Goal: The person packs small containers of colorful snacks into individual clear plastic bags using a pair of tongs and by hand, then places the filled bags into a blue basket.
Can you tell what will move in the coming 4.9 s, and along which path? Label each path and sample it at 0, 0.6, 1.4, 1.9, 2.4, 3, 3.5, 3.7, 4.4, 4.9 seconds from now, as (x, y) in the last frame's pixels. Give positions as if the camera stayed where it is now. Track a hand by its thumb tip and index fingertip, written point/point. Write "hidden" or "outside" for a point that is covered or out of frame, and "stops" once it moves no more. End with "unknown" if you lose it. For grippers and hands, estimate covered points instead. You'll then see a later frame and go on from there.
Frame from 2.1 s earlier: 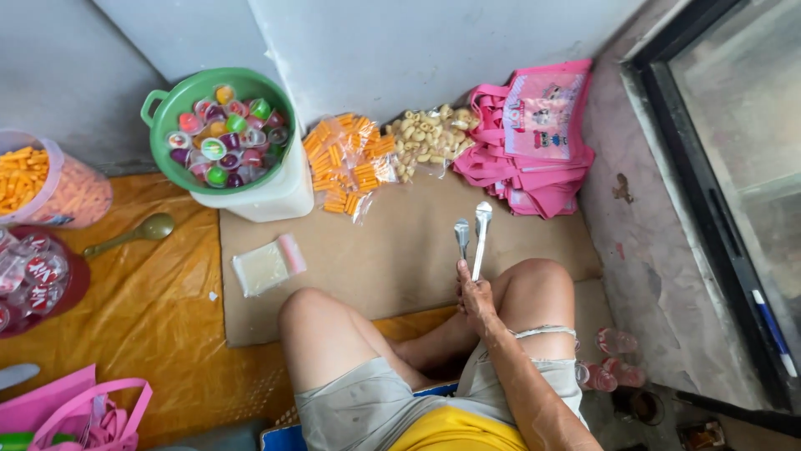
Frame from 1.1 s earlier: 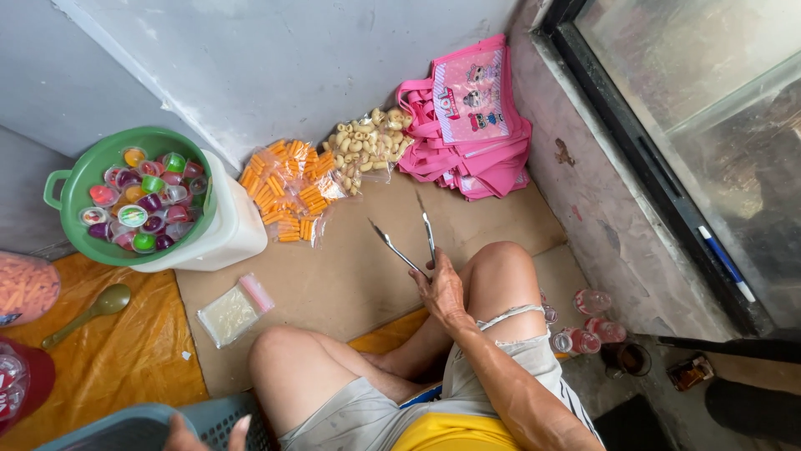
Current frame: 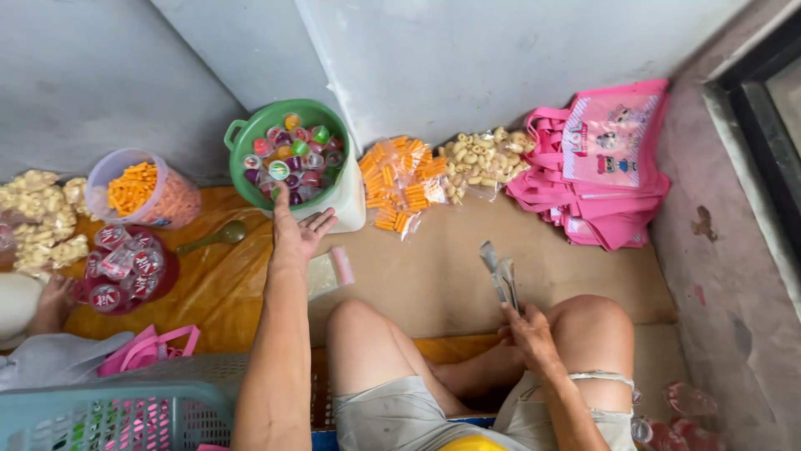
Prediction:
metal tongs: (503, 281) (566, 275) (521, 269) (480, 296) (485, 293) (477, 294) stops
green bowl of jelly cups: (290, 155) (359, 206) (451, 291) stops
left hand: (279, 179)/(292, 205) (364, 260)/(354, 247) (452, 323)/(443, 324) (330, 327)/(331, 329) unknown
right hand: (506, 303)/(511, 308) (566, 302)/(548, 294) (524, 303)/(526, 299) (488, 316)/(502, 293) (489, 312)/(506, 288) (478, 313)/(497, 287) stops

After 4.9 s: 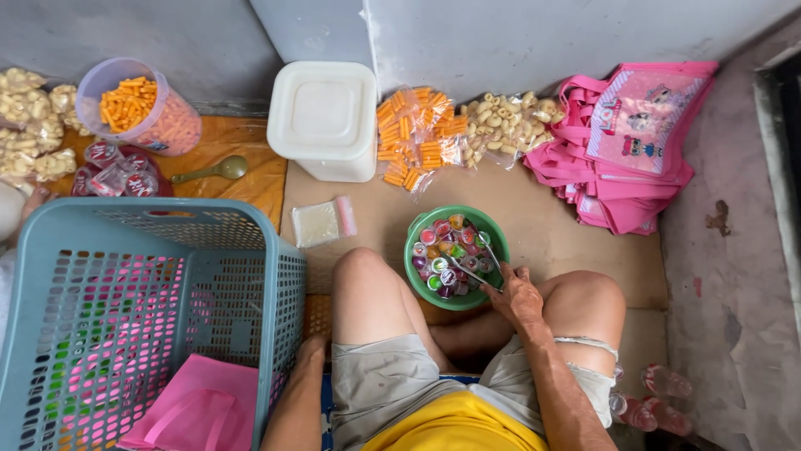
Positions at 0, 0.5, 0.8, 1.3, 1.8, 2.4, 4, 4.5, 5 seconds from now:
left hand: (336, 341)/(325, 356) (337, 340)/(321, 342) (342, 336)/(322, 339) (341, 329)/(341, 340) (349, 349)/(351, 359) (346, 328)/(343, 317) unknown

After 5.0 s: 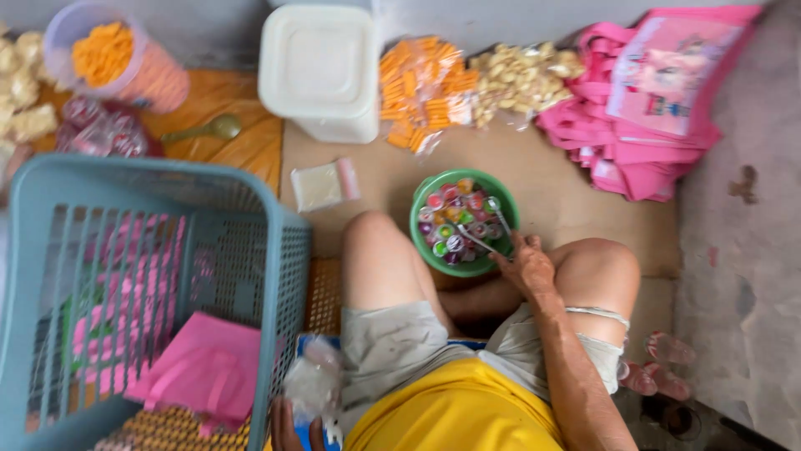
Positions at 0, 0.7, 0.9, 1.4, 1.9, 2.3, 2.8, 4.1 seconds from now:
bundle of clear plastic bags: (313, 380) (315, 374) (311, 378) (317, 374) (322, 364) (325, 366) (331, 368) (342, 224)
left hand: (315, 417)/(286, 402) (294, 408)/(286, 385) (287, 421)/(275, 391) (306, 397)/(285, 381) (329, 377)/(298, 364) (324, 373)/(300, 362) (339, 378)/(308, 368) (353, 217)/(354, 236)

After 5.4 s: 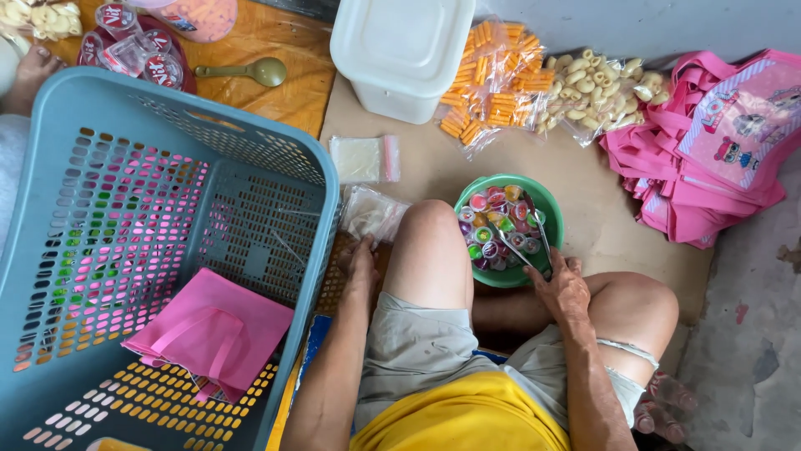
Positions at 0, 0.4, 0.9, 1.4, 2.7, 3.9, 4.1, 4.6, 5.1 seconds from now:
metal tongs: (529, 243) (533, 245) (522, 268) (506, 288) (661, 287) (515, 316) stops
bundle of clear plastic bags: (373, 215) (372, 213) (359, 207) stops
small clear plastic bag: hidden (354, 213) (416, 242) (475, 242) (471, 242) (507, 263) (503, 266) (471, 244) (475, 240)
left hand: (373, 234)/(362, 244) (358, 223)/(343, 200) (413, 253)/(356, 214) (479, 280)/(455, 239) (491, 251)/(476, 248) (533, 297)/(515, 264) (517, 268)/(511, 256) (495, 248)/(479, 244) (496, 238)/(482, 237)
right hand: (525, 269)/(551, 250) (530, 267)/(554, 255) (535, 302)/(517, 308) (525, 323)/(515, 307) (632, 303)/(672, 288) (525, 275)/(524, 281) (520, 279)/(523, 284) (528, 231)/(530, 224) (519, 244)/(516, 242)

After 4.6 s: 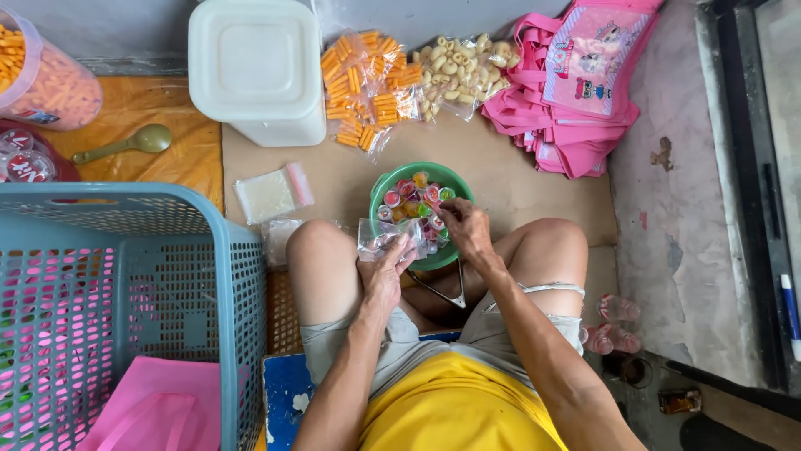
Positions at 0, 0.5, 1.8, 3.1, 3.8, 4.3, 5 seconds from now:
purple jelly cup: (437, 220) (432, 230) (404, 235) (406, 248) hidden hidden hidden
pink jelly cup: hidden hidden hidden (439, 236) (413, 233) (400, 229) (404, 229)
left hand: (412, 236)/(399, 237) (406, 226)/(396, 230) (403, 228)/(395, 219) (409, 229)/(401, 224) stops
right hand: (438, 211)/(438, 204) (439, 226)/(436, 225) (431, 243)/(425, 231) (429, 247)/(440, 222) (428, 243)/(426, 239) (427, 244)/(434, 245) (436, 242)/(443, 224)

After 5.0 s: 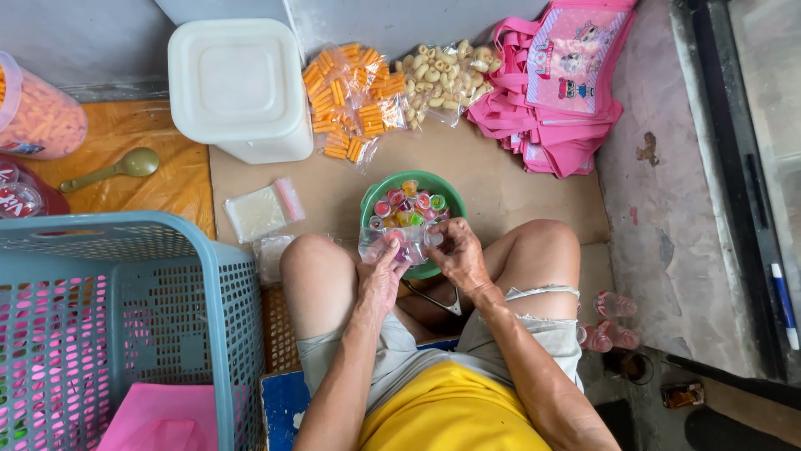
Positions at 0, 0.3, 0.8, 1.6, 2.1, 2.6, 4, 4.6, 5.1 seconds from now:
small clear plastic bag: (394, 246) (392, 244) (394, 246) (390, 243) (391, 246) (392, 244) (393, 243) (389, 243) (421, 263)
pink jelly cup: (394, 238) (392, 237) (394, 238) (391, 237) (392, 238) (394, 239) (377, 236) (373, 236) hidden
pale jelly cup: (433, 238) (415, 239) (418, 244) (414, 242) (410, 249) hidden hidden hidden hidden
left hand: (401, 237)/(394, 234) (401, 237)/(394, 232) (402, 239)/(395, 234) (398, 236)/(391, 232) (397, 238)/(392, 234) (404, 239)/(398, 235) (408, 238)/(391, 225) (405, 239)/(389, 228) (427, 257)/(424, 247)
right hand: (426, 249)/(433, 231) (421, 249)/(421, 238) (415, 246)/(422, 238) (424, 237)/(423, 236) (408, 247)/(408, 240) (410, 249)/(419, 251) (414, 257)/(404, 257) (412, 246)/(425, 235) (427, 247)/(441, 225)

